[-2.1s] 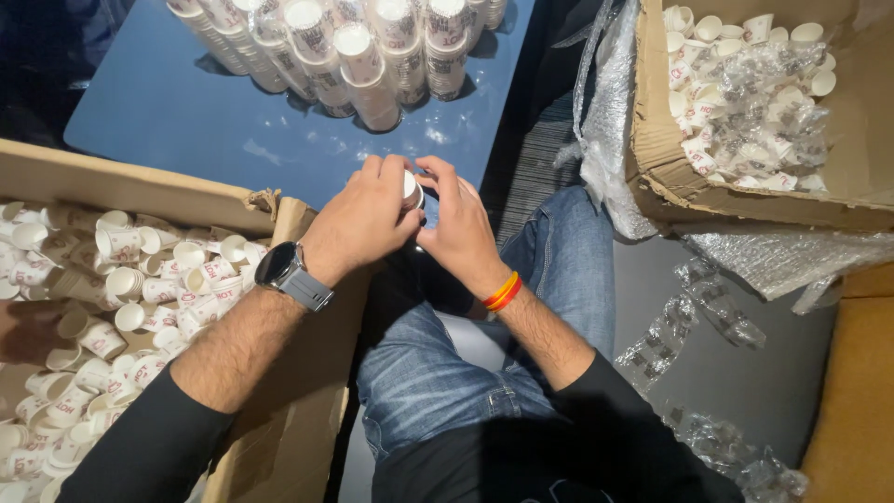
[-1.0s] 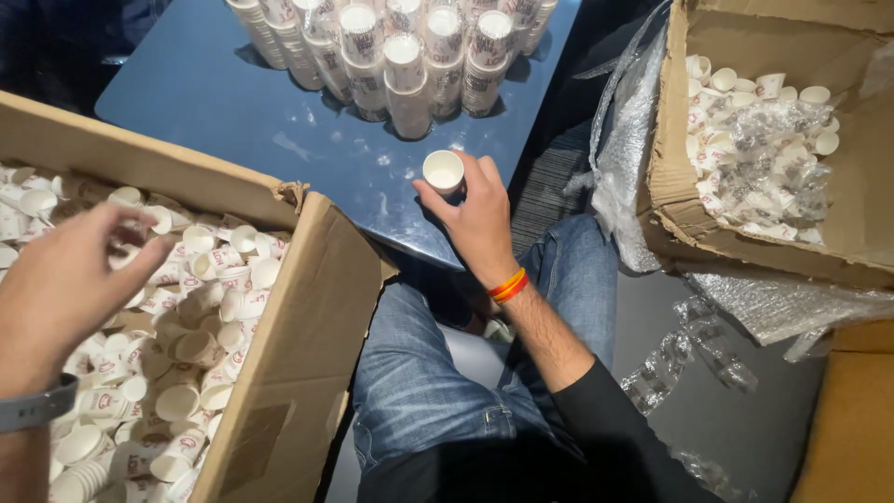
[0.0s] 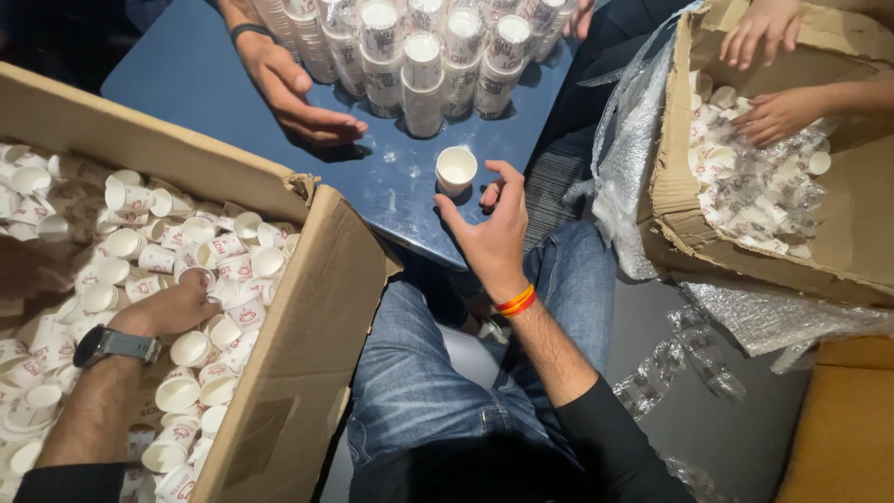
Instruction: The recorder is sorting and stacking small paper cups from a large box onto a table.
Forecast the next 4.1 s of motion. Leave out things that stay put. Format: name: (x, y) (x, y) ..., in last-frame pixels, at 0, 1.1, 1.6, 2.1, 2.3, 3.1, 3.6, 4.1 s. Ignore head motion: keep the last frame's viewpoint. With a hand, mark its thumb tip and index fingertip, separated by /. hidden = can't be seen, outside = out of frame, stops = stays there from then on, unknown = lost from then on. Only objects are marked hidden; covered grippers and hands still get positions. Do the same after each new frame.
handful of printed paper cups: (204, 285) (346, 311) (392, 228) (389, 249) (388, 231) (430, 211) (402, 195) (419, 155)
single paper cup: hidden (386, 298) (469, 160) hidden hidden hidden hidden hidden
single paper cup: hidden hidden (403, 185) (420, 217) (467, 161) hidden hidden hidden
left hand: (219, 304)/(205, 280) (359, 302)/(352, 329) (388, 150)/(410, 173) (411, 169)/(435, 196) (380, 150)/(416, 181) (437, 223)/(442, 180) (423, 207)/(413, 159) (447, 175)/(432, 115)
right hand: (439, 202)/(490, 163) (405, 273)/(412, 198) (474, 178)/(479, 162) (429, 220)/(422, 195) (485, 149)/(482, 131) (457, 212)/(449, 201) (465, 170)/(470, 158) (469, 198)/(478, 159)

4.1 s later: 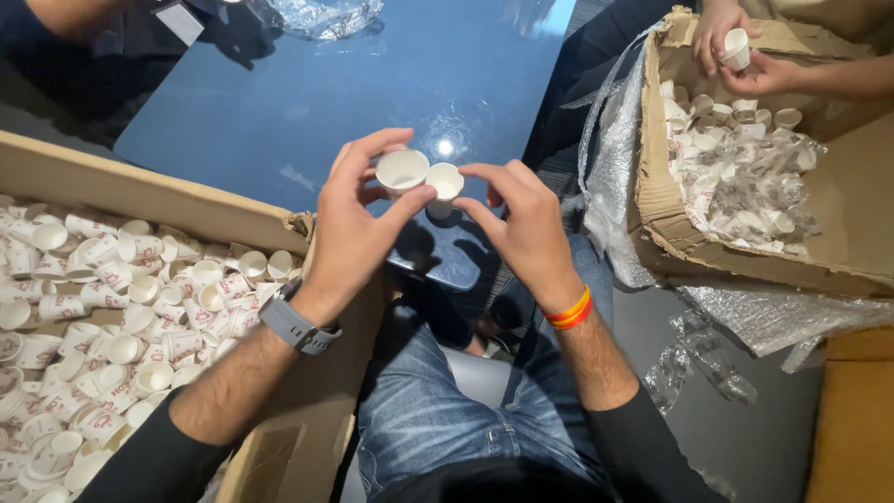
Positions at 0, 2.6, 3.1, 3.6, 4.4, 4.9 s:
few nested paper cups: hidden (383, 327) (472, 398) (480, 404) stops
bunch of clear plastic wrappers: hidden hidden hidden outside (806, 275) (624, 164)
left hand: (431, 190)/(412, 136) (364, 364)/(357, 306) (468, 430)/(451, 391) (467, 434)/(457, 392) (468, 440)/(462, 389) (471, 426)/(460, 392)
right hand: (455, 210)/(460, 174) (516, 348)/(519, 334) unknown

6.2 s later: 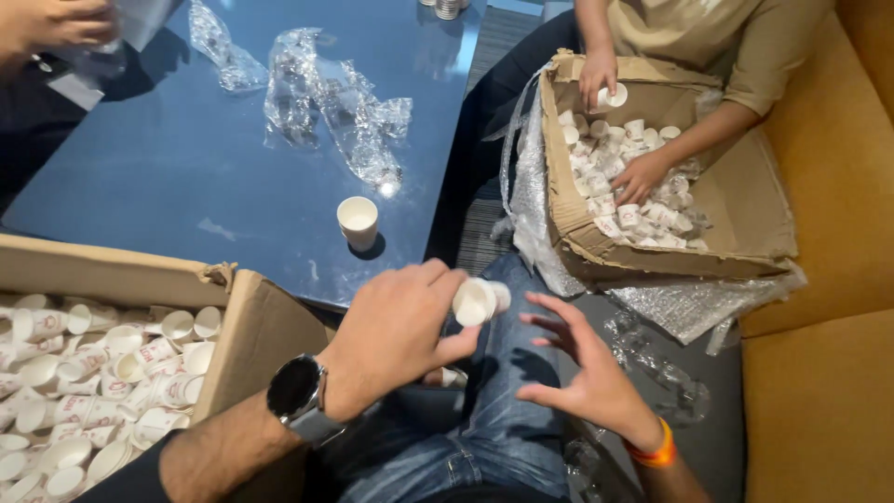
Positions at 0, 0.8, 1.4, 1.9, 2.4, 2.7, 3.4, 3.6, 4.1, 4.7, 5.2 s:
tall stack of paper cups: (359, 224) (359, 224) (359, 224) (359, 224) (359, 224) (359, 224) (367, 221) (353, 221) (342, 221) (331, 225) (326, 226)
few nested paper cups: (479, 300) (318, 142) (366, 162) (364, 158) (374, 167) hidden hidden hidden hidden hidden hidden
left hand: (466, 333)/(450, 295) (341, 158)/(306, 122) (383, 179)/(352, 140) (383, 179)/(354, 138) (389, 189)/(359, 147) (382, 186)/(339, 141) outside (51, 455)/(13, 464) (65, 379)/(54, 344) (84, 375)/(66, 340) (94, 385)/(76, 362)
right hand: (520, 385)/(538, 296) (371, 200)/(388, 161) (374, 217)/(404, 152) (363, 206)/(382, 160) (367, 221)/(389, 162) (359, 236)/(383, 169) (357, 245)/(384, 180) (353, 241)/(377, 178) (352, 238)/(377, 180) (351, 235)/(374, 186) (355, 233)/(376, 189)

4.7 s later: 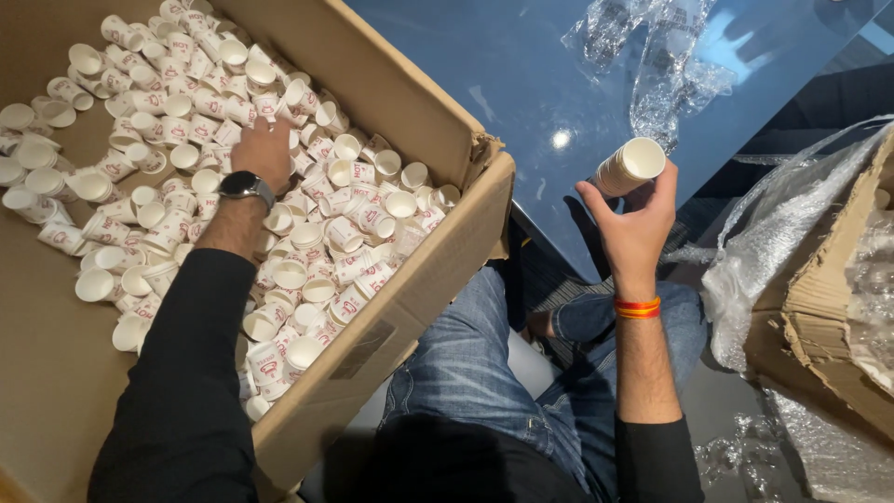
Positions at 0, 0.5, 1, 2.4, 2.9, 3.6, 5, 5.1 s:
short stack of printed paper cups: hidden (277, 162) (264, 66) (577, 223) (572, 219) (573, 225) (582, 225) (581, 213)
left hand: (282, 159)/(286, 125) (280, 172)/(276, 145) (290, 94)/(260, 61) (565, 246)/(564, 203) (566, 241)/(566, 198) (566, 239)/(562, 194) (570, 247)/(570, 196) (570, 232)/(568, 186)
right hand: (581, 185)/(638, 154) (585, 185)/(637, 157) (618, 195)/(705, 174) (580, 260)/(627, 181) (661, 157)/(685, 142) (566, 269)/(581, 196) (586, 255)/(594, 200) (598, 248)/(605, 186)

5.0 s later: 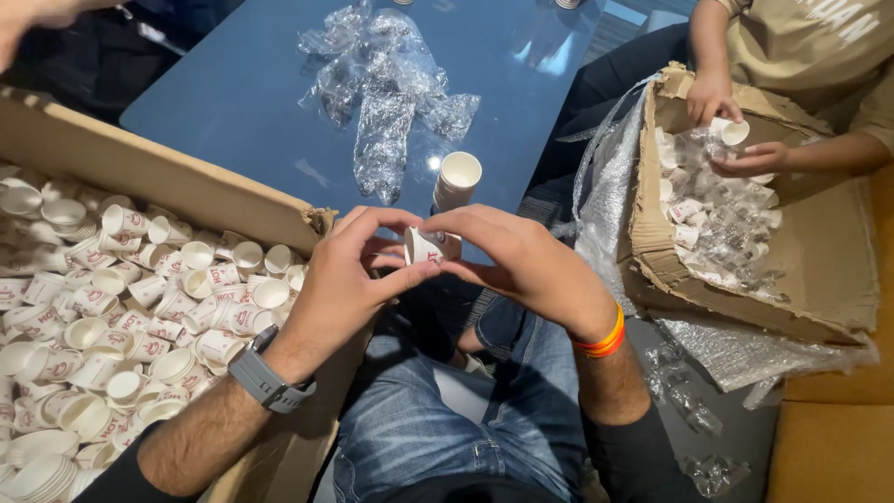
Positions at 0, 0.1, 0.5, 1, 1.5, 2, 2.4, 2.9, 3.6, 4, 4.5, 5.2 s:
short stack of printed paper cups: (430, 247) (424, 238) (419, 235) (417, 236) (405, 245) (517, 141) hidden hidden hidden hidden hidden hidden
single paper cup: hidden (448, 236) (476, 139) (469, 166) hidden hidden hidden hidden hidden hidden hidden hidden
pair of nested paper cups: hidden hidden hidden hidden hidden hidden hidden hidden (101, 223) (425, 296) (431, 290) (425, 281)
single paper cup: hidden hidden hidden hidden hidden hidden hidden hidden hidden hidden (448, 290) (489, 156)
left hand: (431, 269)/(415, 224) (425, 256)/(408, 216) (424, 251)/(407, 217) (421, 252)/(407, 217) (417, 252)/(396, 209) (424, 256)/(403, 220) (387, 251)/(379, 236) unknown
right hand: (442, 274)/(426, 225) (448, 265)/(428, 212) (467, 168)/(472, 135) (459, 192)/(469, 174) (424, 279)/(404, 222) (494, 157)/(531, 122) (455, 189)/(494, 134) (458, 290)/(484, 241) (460, 293)/(486, 244) (440, 337)/(468, 307) (459, 313)/(463, 296) (491, 182)/(496, 162)

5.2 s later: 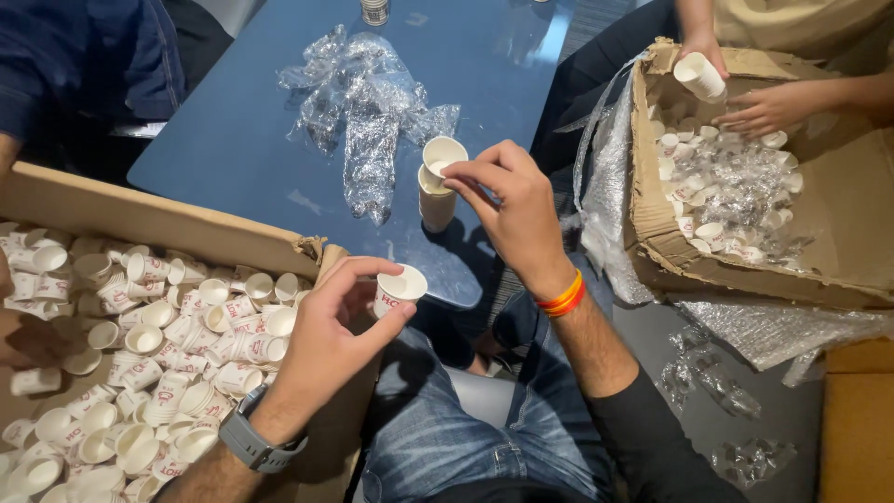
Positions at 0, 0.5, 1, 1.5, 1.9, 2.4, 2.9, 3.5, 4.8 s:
pair of nested paper cups: (400, 291) (447, 149) (439, 162) hidden hidden hidden hidden hidden hidden
clear plastic sleeve: (369, 168) (369, 168) (369, 168) (369, 168) (369, 168) (358, 152) (570, 377) (564, 300) (626, 340)
left hand: (407, 310)/(401, 273) (458, 174)/(440, 113) (461, 194)/(426, 118) (458, 201)/(437, 158) (405, 233)/(399, 163) (358, 203)/(350, 198) (580, 384)/(577, 370) (513, 236)/(523, 259) (594, 389)/(577, 381)
right hand: (452, 184)/(453, 164) (526, 376)/(529, 358) (582, 416)/(589, 398) (629, 454)/(645, 419) (623, 447)/(629, 434) (600, 423)/(608, 406) (584, 415)/(591, 364) (638, 345)/(638, 344) (648, 441)/(663, 426)

